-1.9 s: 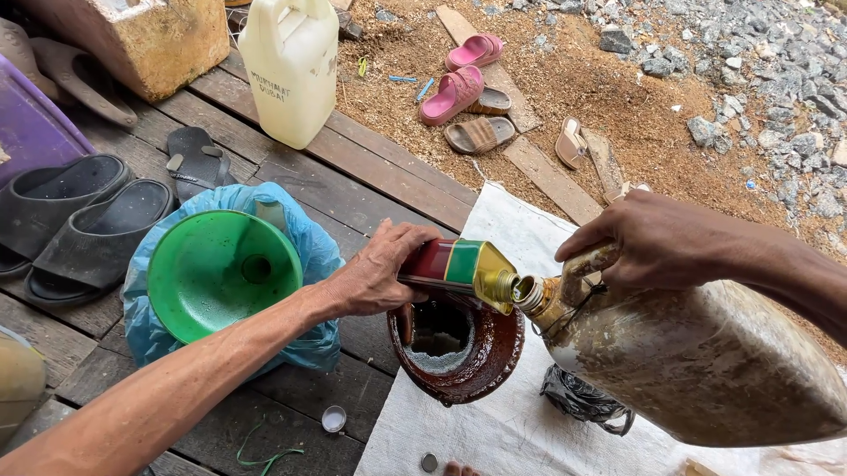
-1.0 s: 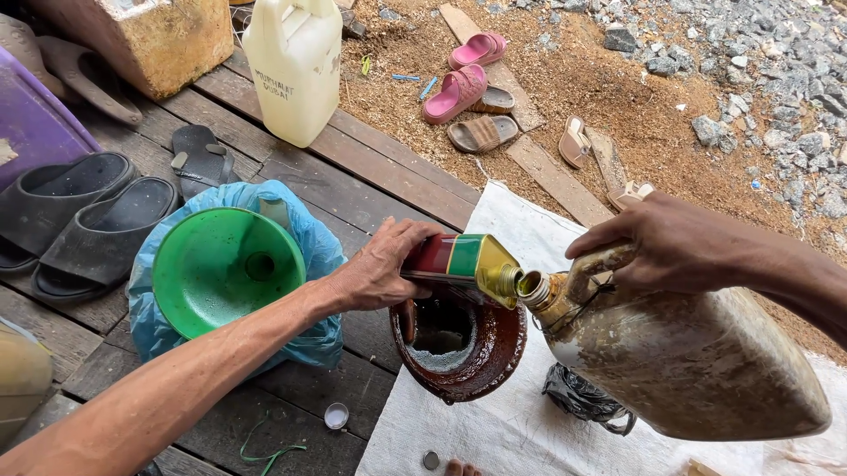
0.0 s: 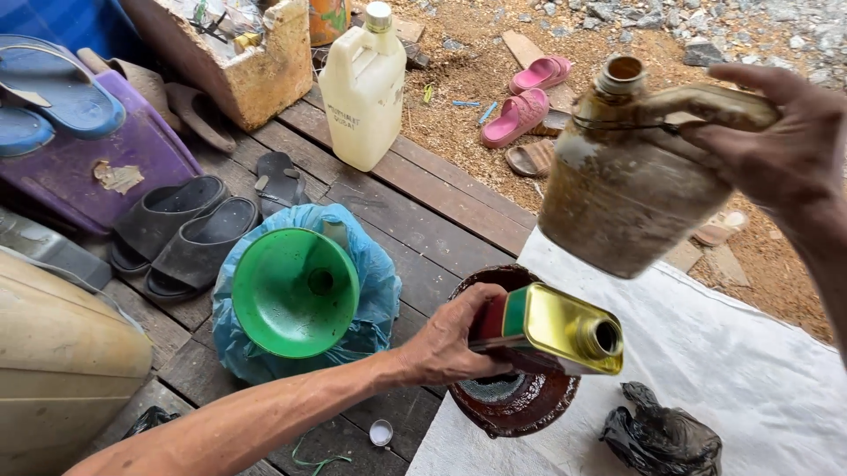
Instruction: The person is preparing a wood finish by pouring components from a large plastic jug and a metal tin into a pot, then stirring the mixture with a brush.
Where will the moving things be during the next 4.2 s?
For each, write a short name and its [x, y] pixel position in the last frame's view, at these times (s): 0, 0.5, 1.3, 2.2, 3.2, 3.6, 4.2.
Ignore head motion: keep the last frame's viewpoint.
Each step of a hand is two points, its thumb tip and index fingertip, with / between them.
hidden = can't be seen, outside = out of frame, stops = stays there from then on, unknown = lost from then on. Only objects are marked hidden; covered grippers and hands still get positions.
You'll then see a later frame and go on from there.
dirty brown-stained plastic jug: [635, 178] [436, 195] [432, 202] stops
red and green Polibest varnish tin: [543, 331] [524, 321] [530, 311] [593, 345] [599, 329] [607, 344] [618, 353]
left hand: [510, 366]/[511, 300] [488, 353]/[489, 296] [513, 361]/[492, 299] [595, 450]/[565, 347] [463, 320]/[460, 300] [452, 310]/[446, 297] [453, 309]/[448, 294]
right hand: [686, 132]/[710, 70] [458, 169]/[461, 143] [707, 210]/[727, 189] [515, 392]/[587, 381] [559, 382]/[607, 359] [571, 394]/[618, 373] [571, 389]/[624, 366]

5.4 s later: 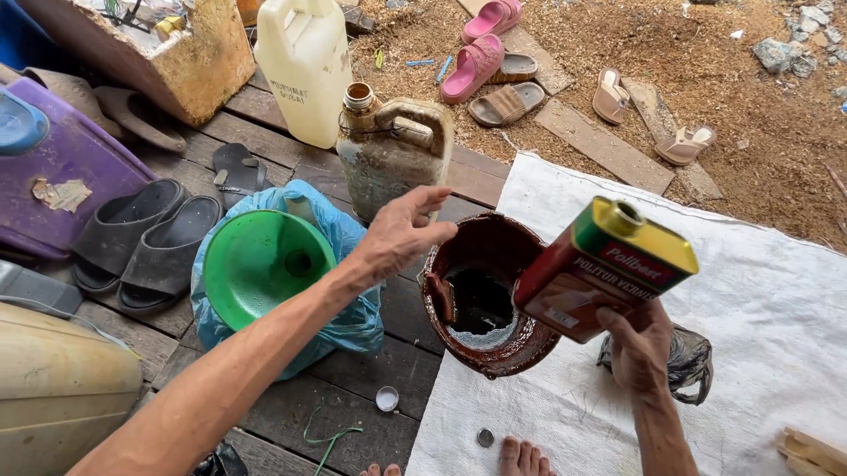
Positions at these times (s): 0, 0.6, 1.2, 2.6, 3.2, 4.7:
red and green Polibest varnish tin: [602, 271] [558, 267] [544, 294] [504, 265] [500, 282] [559, 281]
left hand: [464, 232]/[449, 192] [438, 295]/[444, 271] [426, 273]/[425, 282] [436, 275]/[443, 254] [506, 312]/[498, 265] [465, 291]/[493, 221]
right hand: [594, 307]/[609, 284] [574, 305]/[596, 256] [559, 307]/[569, 273] [529, 291]/[531, 254] [528, 299]/[524, 261] [545, 318]/[601, 283]

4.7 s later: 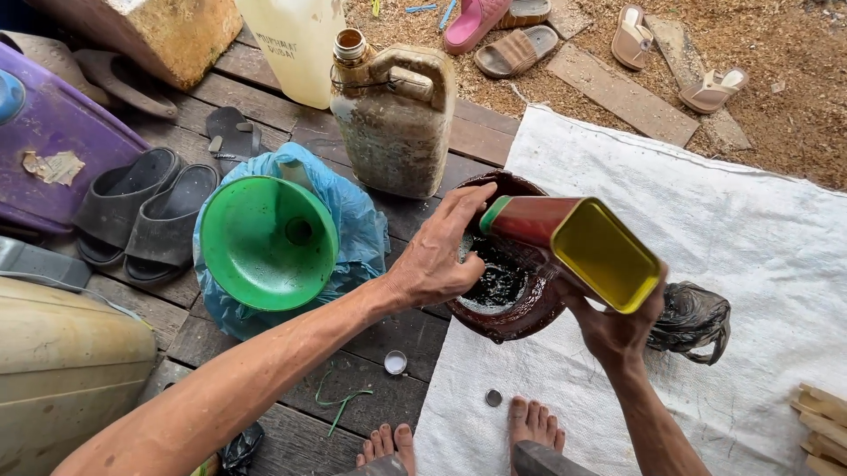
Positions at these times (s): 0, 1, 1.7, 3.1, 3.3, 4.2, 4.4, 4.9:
red and green Polibest varnish tin: [569, 245] [555, 239] [544, 259] [573, 252] [555, 248] [580, 239] [582, 239] [567, 242]
left hand: [468, 258]/[498, 183] [439, 239]/[472, 195] [437, 238]/[469, 201] [457, 232]/[501, 169] [451, 230]/[495, 175] [427, 268]/[419, 249] [432, 277]/[416, 266] [434, 280]/[425, 287]
right hand: [554, 283]/[614, 246] [550, 271]/[606, 253] [536, 279]/[595, 262] [552, 274]/[614, 255] [546, 275]/[608, 262] [579, 268]/[640, 242] [579, 270]/[644, 238] [568, 275]/[630, 243]

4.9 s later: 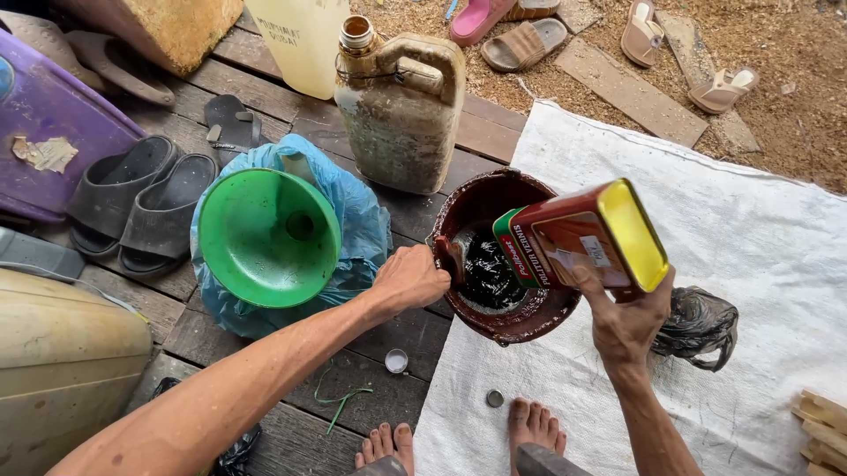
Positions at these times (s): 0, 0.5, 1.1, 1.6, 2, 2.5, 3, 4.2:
red and green Polibest varnish tin: [580, 242] [564, 253] [604, 256] [600, 248] [599, 249] [564, 235] [624, 227] [565, 245]
right hand: [580, 276]/[646, 244] [557, 276]/[623, 258] [586, 297]/[691, 290] [558, 270]/[628, 253] [564, 270]/[626, 258] [571, 269]/[631, 247] [634, 248]/[692, 235] [566, 278]/[630, 255]

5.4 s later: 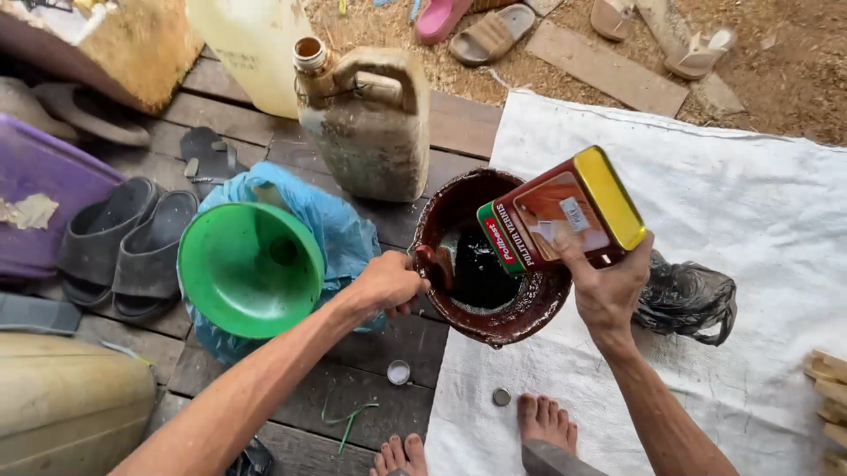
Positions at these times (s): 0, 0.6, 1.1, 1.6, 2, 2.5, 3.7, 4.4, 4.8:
red and green Polibest varnish tin: [562, 214] [590, 210] [546, 221] [588, 227] [543, 231] [566, 235] [585, 245] [582, 198] [623, 171]
small grey metal plug cap: [502, 397] [502, 397] [502, 397] hidden hidden hidden [426, 257] [399, 248] [376, 248]
left hand: [427, 280]/[417, 287] [428, 283]/[420, 291] [439, 340]/[423, 337] [493, 410]/[515, 378] [493, 407]/[507, 392] [493, 407]/[496, 395] [415, 253]/[416, 253] [387, 255]/[387, 251] [361, 256]/[360, 250]
right hand: [561, 232]/[622, 215] [550, 258]/[608, 231] [540, 264]/[603, 243] [552, 273]/[658, 259] [537, 269]/[605, 242] [550, 273]/[627, 253] [571, 264]/[633, 247] [623, 218]/[618, 188] [633, 233]/[665, 196]

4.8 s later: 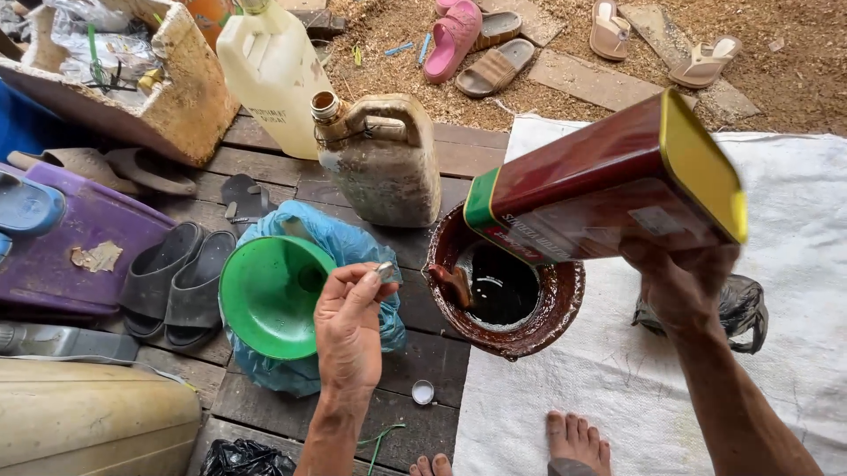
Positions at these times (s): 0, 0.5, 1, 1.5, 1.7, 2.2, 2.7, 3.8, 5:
red and green Polibest varnish tin: [602, 185] [536, 224] [539, 204] [564, 204] [607, 202] [596, 209] [593, 208] [556, 214] [547, 226]
small grey metal plug cap: [385, 271] [361, 280] [360, 270] [416, 255] [454, 229] [518, 228] [512, 226] [494, 244] hidden
white-lined screw cap: [422, 391] [422, 391] [422, 391] [422, 391] [422, 391] [422, 391] [422, 391] [419, 315] [493, 246]
left hand: [372, 278]/[370, 273] [345, 284]/[345, 280] [343, 286]/[343, 283] [406, 264]/[403, 258] [453, 241]/[446, 233] [526, 242]/[522, 231] [525, 265]/[513, 230] [434, 329]/[417, 262] [474, 284]/[504, 258]
right hand: [619, 241]/[644, 204] [539, 256]/[595, 213] [551, 239]/[604, 196] [579, 236]/[622, 201] [634, 215]/[641, 206] [638, 230]/[608, 237] [622, 242]/[607, 223] [601, 239]/[576, 227] [593, 242]/[569, 233]

